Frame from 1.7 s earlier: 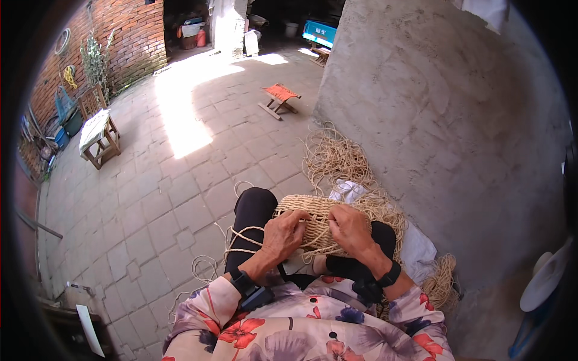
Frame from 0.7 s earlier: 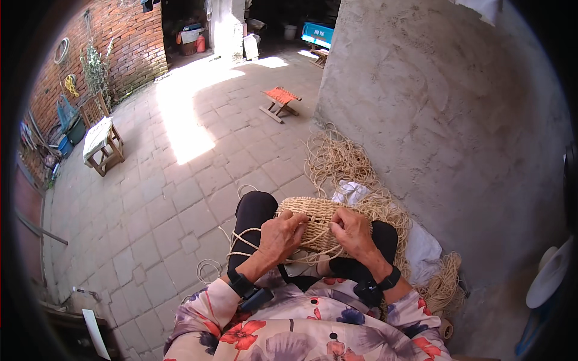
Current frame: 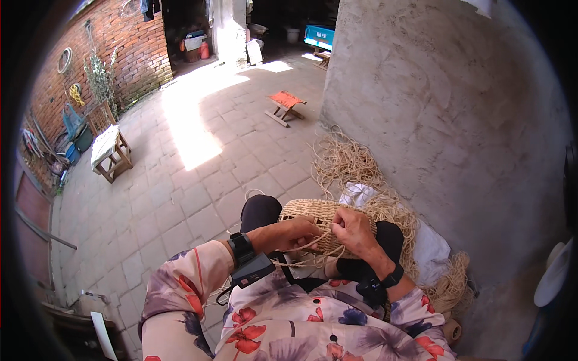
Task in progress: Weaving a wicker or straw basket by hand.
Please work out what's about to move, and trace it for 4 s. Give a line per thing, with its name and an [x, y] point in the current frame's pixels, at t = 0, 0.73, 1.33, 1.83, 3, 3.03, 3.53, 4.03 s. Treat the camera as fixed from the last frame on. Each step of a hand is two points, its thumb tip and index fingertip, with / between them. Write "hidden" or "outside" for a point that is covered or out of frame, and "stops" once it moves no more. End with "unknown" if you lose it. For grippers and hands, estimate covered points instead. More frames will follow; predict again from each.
long twisted straw cord: [312, 243] [308, 245] [305, 250] [313, 260] [262, 195] [262, 196] [314, 223] [325, 231]
left hand: [321, 233]/[316, 233] [319, 233]/[318, 228] [317, 241]/[324, 233] [318, 247]/[321, 244] [240, 177]/[241, 177] [241, 177]/[242, 177] [293, 209]/[294, 211] [308, 222]/[308, 226]
right hand: [335, 224]/[339, 223] [334, 220]/[337, 219] [323, 225]/[320, 222] [320, 233]/[324, 229] [293, 200]/[290, 194] [293, 201]/[290, 195] [323, 219]/[316, 202] [334, 228]/[329, 223]

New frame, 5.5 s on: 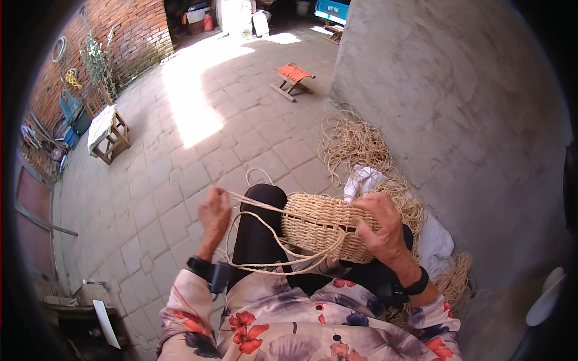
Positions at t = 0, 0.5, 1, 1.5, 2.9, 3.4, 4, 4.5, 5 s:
long twisted straw cord: [262, 205] [261, 220] [259, 209] [237, 236] [237, 236] [237, 236] [315, 223] [341, 171] [381, 199]
left hand: [225, 195]/[224, 197] [224, 197]/[220, 191] [213, 202]/[205, 207] [159, 211]/[154, 203] [295, 242]/[309, 216] [309, 247]/[312, 224] [305, 228]/[305, 222] [241, 172]/[241, 175] [374, 192]/[372, 188]
right hand: [359, 220]/[357, 206] [393, 221]/[391, 218] [390, 226]/[388, 224] [389, 225]/[388, 222] [341, 236]/[344, 212] [364, 253]/[364, 227] [341, 235]/[335, 224] [437, 199]/[440, 189] [390, 183]/[397, 157]

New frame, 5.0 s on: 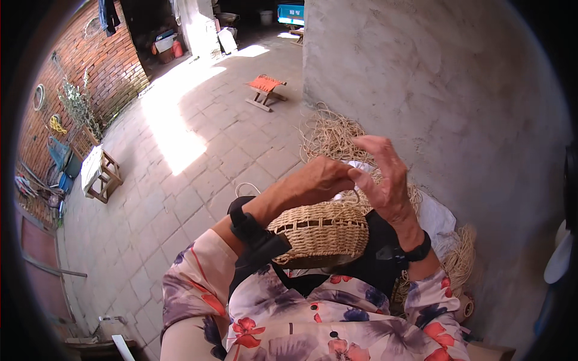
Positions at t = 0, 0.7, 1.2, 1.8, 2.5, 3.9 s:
woven straw basket: [318, 233] [315, 233] [314, 234] [311, 233] [308, 234] [303, 246]
long twisted straw cord: [356, 188] [316, 219] [316, 221] [307, 222] [322, 261] [307, 233]
left hand: [345, 182]/[343, 179] [300, 220]/[300, 216] [297, 227]/[297, 224] [293, 229]/[294, 226] [300, 271]/[300, 266] [285, 240]/[283, 236]
right hand: [352, 170]/[357, 143] [328, 219]/[327, 213] [328, 219]/[328, 214] [319, 223]/[316, 220] [330, 239]/[327, 226] [311, 246]/[307, 235]

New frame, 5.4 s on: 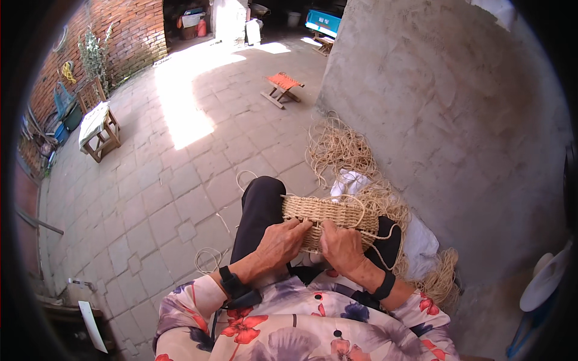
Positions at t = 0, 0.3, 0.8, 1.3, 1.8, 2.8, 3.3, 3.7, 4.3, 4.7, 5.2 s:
woven straw basket: [329, 222] [328, 223] [329, 222] [326, 226] [327, 228] [327, 228] [328, 228] [324, 227] [313, 225] [310, 227] [322, 230]
long twisted straw cord: [316, 226] [316, 226] [323, 234] [277, 203] [233, 237] [215, 222] [177, 219] [295, 216] [266, 224] [242, 223] [256, 216]
left hand: [303, 236]/[310, 228] [307, 227]/[310, 222] [307, 229]/[313, 223] [260, 197]/[256, 196] [169, 217]/[169, 212] [136, 220]/[135, 227] [178, 213]/[181, 214] [290, 222]/[288, 219] [264, 223]/[262, 227] [263, 225]/[262, 233] [276, 222]/[271, 222]
right hand: [322, 235]/[326, 232] [322, 226]/[326, 227] [325, 233]/[320, 233] [362, 216]/[367, 195] [390, 219]/[389, 215] [391, 224]/[387, 222] [374, 205]/[371, 201] [360, 202]/[357, 201] [332, 201]/[331, 201] [331, 211]/[331, 209] [292, 221]/[288, 212]

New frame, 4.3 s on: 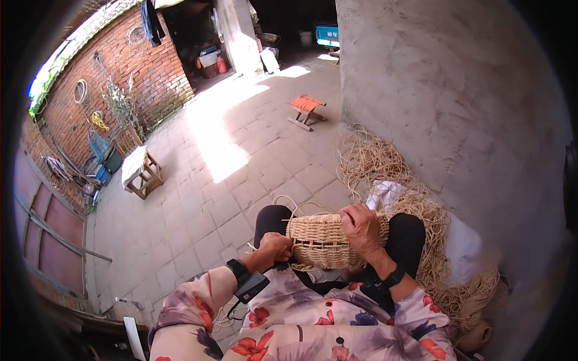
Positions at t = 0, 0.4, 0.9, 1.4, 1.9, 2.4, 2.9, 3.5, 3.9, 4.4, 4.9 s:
woven straw basket: [336, 240] [333, 242] [345, 243] [341, 238] [341, 240] [334, 247] [329, 245] [344, 242] [341, 241] [301, 239] [342, 237]
long twisted straw cord: [293, 242] [269, 243] [280, 236] [276, 240] [277, 240] [268, 240] [264, 249] [291, 239] [276, 233] [284, 236] [335, 240]
left hand: [290, 242]/[288, 245] [288, 243]/[289, 250] [300, 240]/[296, 240] [304, 240]/[300, 240] [302, 242]/[298, 243] [292, 247]/[285, 250] [287, 242]/[275, 237] [315, 234]/[308, 229] [253, 230]/[252, 230] [278, 214]/[281, 213] [307, 232]/[309, 226]
right hand: [345, 215]/[345, 215] [343, 225]/[344, 222] [306, 237]/[301, 229] [306, 247]/[304, 240] [304, 246]/[303, 237] [330, 251]/[339, 244] [323, 252]/[329, 244] [371, 217]/[374, 219] [379, 216]/[380, 220] [310, 206]/[307, 183] [358, 199]/[345, 198]

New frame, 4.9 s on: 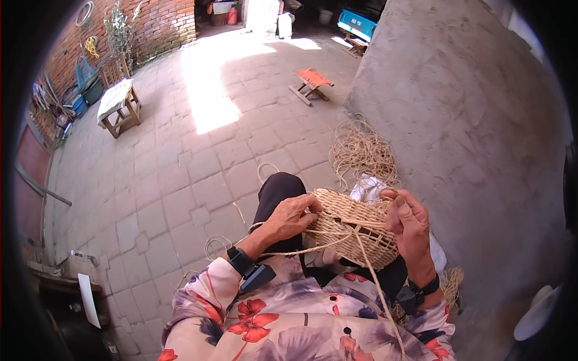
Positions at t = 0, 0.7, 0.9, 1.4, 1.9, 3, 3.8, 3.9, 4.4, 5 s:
woven straw basket: [352, 228] [338, 234] [344, 230] [354, 232] [354, 232] [352, 230] [370, 233] [370, 233] [351, 230] [351, 229]
long twisted straw cord: [352, 232] [368, 252] [371, 249] [364, 236] [365, 239] [355, 256] [353, 202] [354, 208] [349, 226] [342, 226]
left hand: [315, 215]/[317, 209] [344, 244]/[344, 240] [347, 237]/[348, 234] [354, 235]/[354, 231] [359, 237]/[358, 234] [345, 232]/[347, 230] [343, 198]/[346, 195] [341, 204]/[341, 198] [335, 224]/[335, 219] [333, 222]/[333, 219]
right hand: [398, 198]/[380, 193] [398, 215]/[388, 212] [395, 226]/[387, 222] [372, 244]/[376, 238] [369, 245]/[372, 242] [357, 239]/[347, 240] [360, 217]/[352, 209] [363, 222]/[358, 215] [360, 230]/[361, 230] [346, 232]/[347, 227]

